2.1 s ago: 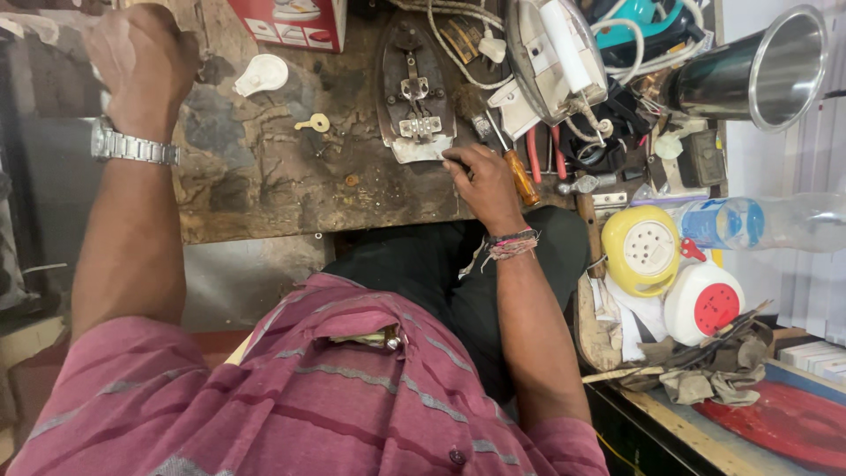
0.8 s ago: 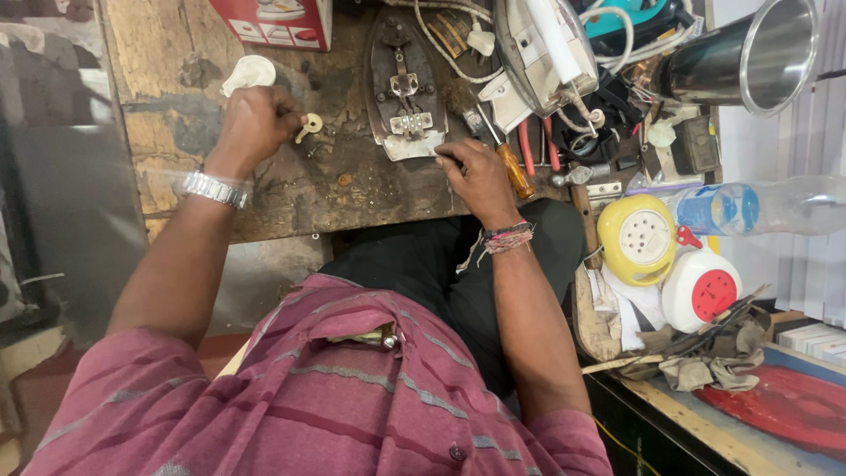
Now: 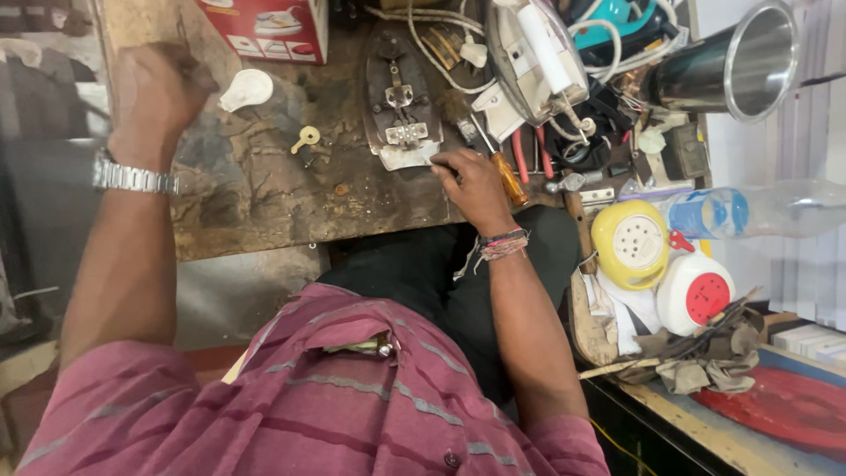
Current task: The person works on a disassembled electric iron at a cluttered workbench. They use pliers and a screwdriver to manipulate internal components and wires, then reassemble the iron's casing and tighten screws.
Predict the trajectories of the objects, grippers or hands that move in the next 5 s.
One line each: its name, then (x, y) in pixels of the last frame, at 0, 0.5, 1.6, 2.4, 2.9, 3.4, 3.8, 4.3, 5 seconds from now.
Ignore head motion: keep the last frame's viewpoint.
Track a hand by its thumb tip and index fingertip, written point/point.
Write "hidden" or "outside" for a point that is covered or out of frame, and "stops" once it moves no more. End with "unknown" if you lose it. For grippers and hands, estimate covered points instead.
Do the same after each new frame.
white braided power cord: (572, 130) (572, 130) (572, 130) (551, 134) stops
left hand: (212, 65)/(196, 63) (254, 87)/(243, 80) (336, 130)/(331, 103) (426, 151)/(429, 130) (523, 120)/(547, 93) (529, 109)/(555, 93) (523, 106)/(556, 94) (541, 113)/(546, 110) (530, 115)/(552, 108)
right hand: (435, 169)/(436, 159) (430, 166)/(439, 164) (563, 136)/(590, 118) (559, 132)/(566, 123) (551, 133)/(558, 122) (543, 149)/(565, 134) (552, 154)/(556, 160) (550, 148)/(553, 145) (548, 141)/(561, 136)

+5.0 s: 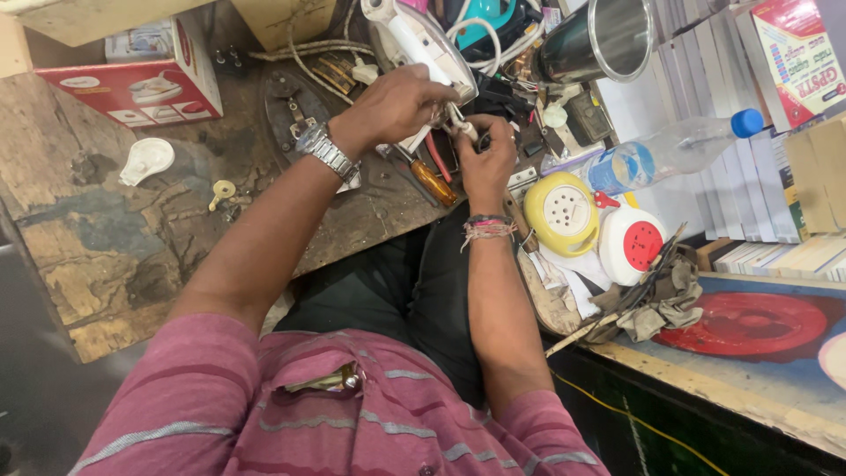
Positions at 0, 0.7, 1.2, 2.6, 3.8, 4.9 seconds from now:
left hand: (434, 111)/(452, 99) (429, 108)/(441, 101) (425, 124)/(430, 111) (434, 123)/(441, 125) (441, 132)/(443, 125) (425, 122)/(434, 130)
right hand: (459, 132)/(469, 124) (449, 162)/(463, 152) (465, 124)/(473, 103) (465, 131)/(463, 114) (452, 133)/(452, 117) (449, 129)/(450, 119)

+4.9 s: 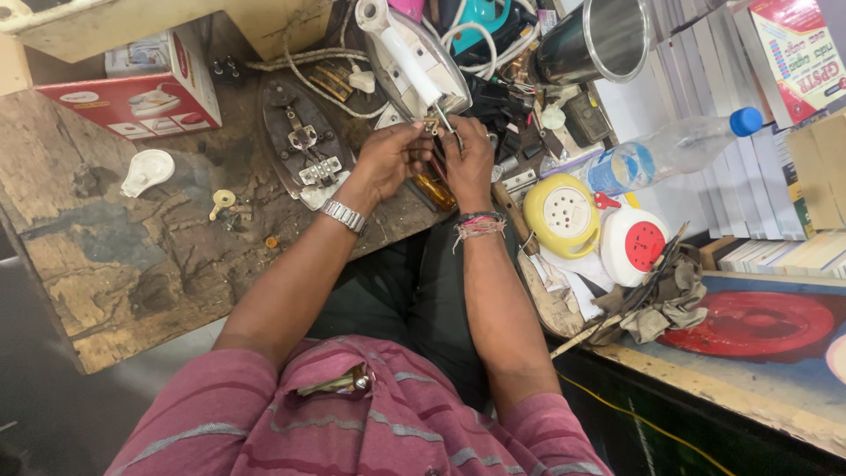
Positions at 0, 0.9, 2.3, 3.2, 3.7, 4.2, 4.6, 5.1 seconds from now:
white braided power cord: (443, 124) (454, 123) (460, 117) stops
left hand: (420, 124)/(430, 131) (428, 125)/(431, 131) (431, 132)/(438, 118) (431, 125)/(429, 119) (432, 119)/(429, 117) (432, 121)/(428, 118) (434, 121)/(431, 117) (433, 122)/(436, 114)
right hand: (444, 130)/(446, 120) (431, 142)/(439, 138) (444, 129)/(440, 134) (442, 128)/(439, 126) stops

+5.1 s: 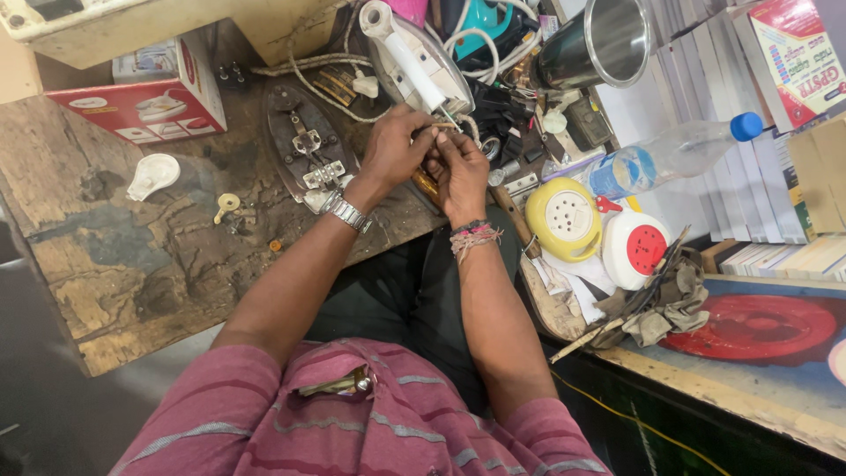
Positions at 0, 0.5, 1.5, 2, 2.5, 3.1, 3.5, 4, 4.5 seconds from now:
left hand: (431, 130)/(434, 122) (432, 130)/(435, 120) (430, 130)/(427, 129) (427, 127)/(428, 137) (432, 136)/(432, 141) (428, 132)/(427, 139) (429, 130)/(429, 142) (427, 126)/(424, 137) (426, 126)/(421, 135)
right hand: (443, 136)/(439, 133) (444, 136)/(440, 133) (435, 140)/(443, 142) (427, 148)/(435, 150) (454, 143)/(458, 141) (439, 148)/(444, 142) (438, 142)/(439, 136) (439, 136)/(437, 127) (438, 134)/(437, 125)

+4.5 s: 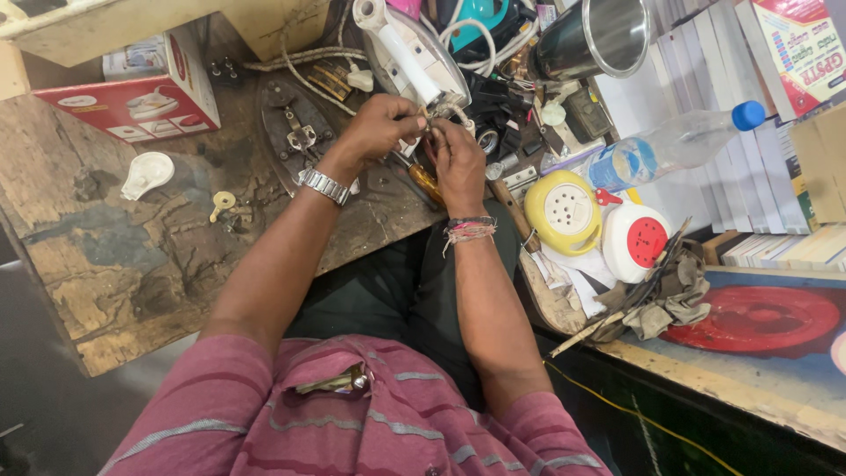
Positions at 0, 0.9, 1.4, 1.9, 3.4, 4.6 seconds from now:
white braided power cord: (453, 112) (455, 116) (457, 125) (452, 146) (452, 127) (447, 111)
left hand: (424, 122)/(420, 131) (432, 122)/(434, 131) (420, 130)/(420, 139) (414, 134)/(411, 135) (412, 131)/(407, 135) (425, 98)/(432, 81)
right hand: (436, 130)/(435, 120) (437, 132)/(437, 126) (426, 157)/(419, 145) (393, 190)/(385, 179) (454, 131)/(470, 111) (445, 112)/(451, 108)

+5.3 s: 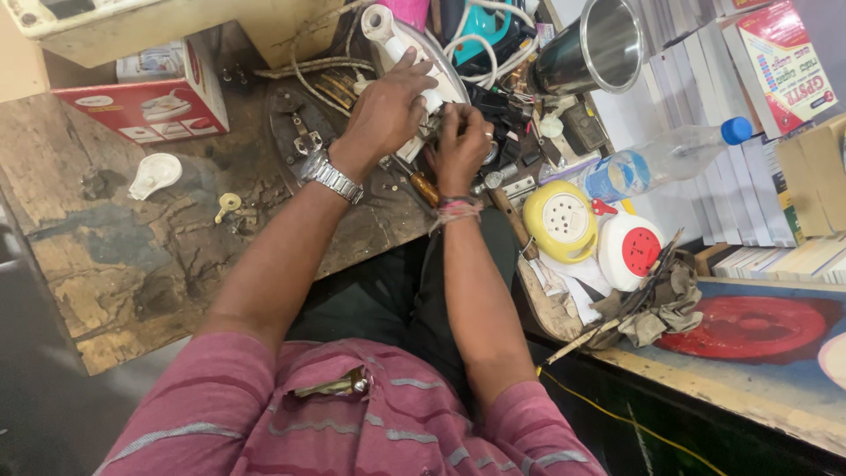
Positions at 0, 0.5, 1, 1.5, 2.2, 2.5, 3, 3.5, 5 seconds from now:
white electric iron body: (415, 69) (423, 71) (423, 71) (423, 71) (423, 71) (423, 71) (423, 71) (423, 71) (432, 68)
white braided power cord: (446, 116) (450, 144) (450, 144) (450, 144) (450, 144) (450, 144) (450, 144) (457, 135) (490, 135)
left hand: (416, 104)/(432, 84) (396, 144)/(399, 128) (335, 175)/(330, 175) (68, 166)/(51, 173) (274, 146)/(260, 154) (394, 168)/(398, 154) (450, 209)/(449, 203) (447, 180)/(447, 174) (431, 120)/(459, 81)
right hand: (451, 109)/(454, 114) (405, 150)/(398, 155) (368, 173)/(345, 181) (374, 181)/(370, 169) (451, 145)/(457, 141) (504, 139)/(509, 134) (497, 136)/(500, 131) (453, 146)/(463, 130) (443, 192)/(445, 168)

